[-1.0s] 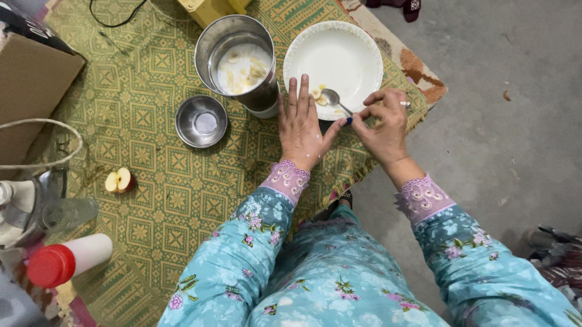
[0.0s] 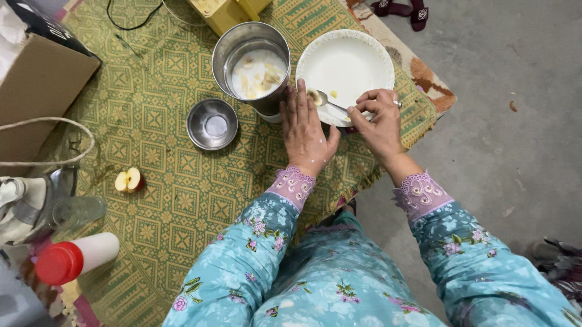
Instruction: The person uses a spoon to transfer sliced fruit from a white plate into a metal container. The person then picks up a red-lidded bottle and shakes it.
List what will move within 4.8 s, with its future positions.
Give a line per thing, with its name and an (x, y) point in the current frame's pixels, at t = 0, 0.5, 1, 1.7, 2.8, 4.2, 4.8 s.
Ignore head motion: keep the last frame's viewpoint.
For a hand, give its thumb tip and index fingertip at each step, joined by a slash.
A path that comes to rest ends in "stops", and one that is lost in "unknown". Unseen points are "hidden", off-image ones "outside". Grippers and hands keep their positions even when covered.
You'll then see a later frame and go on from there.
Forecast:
metal spoon: (334, 105) (342, 98) (322, 73) (282, 84) (311, 124) stops
banana slices: (315, 96) (320, 87) (288, 67) hidden hidden hidden hidden
left hand: (333, 125)/(304, 88) (339, 131)/(315, 94) (306, 137)/(273, 89) (273, 144)/(236, 98) (318, 144)/(305, 102) outside outside
right hand: (351, 111)/(355, 114) (361, 105)/(363, 106) (345, 83)/(347, 86) (294, 96)/(305, 98) (333, 106)/(335, 89) outside outside

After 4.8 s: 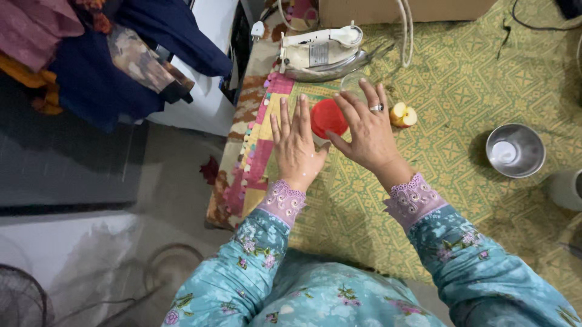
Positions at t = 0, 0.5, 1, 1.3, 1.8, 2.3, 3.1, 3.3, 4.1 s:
white bottle with red lid: (328, 123) (344, 136) (393, 156) (454, 169) outside outside outside outside outside
left hand: (329, 144)/(301, 95) (349, 160)/(323, 102) (410, 179)/(379, 116) (483, 209)/(487, 152) outside outside outside outside outside
right hand: (328, 134)/(337, 95) (334, 151)/(349, 105) (387, 174)/(428, 133) (464, 203)/(546, 149) outside outside outside outside outside

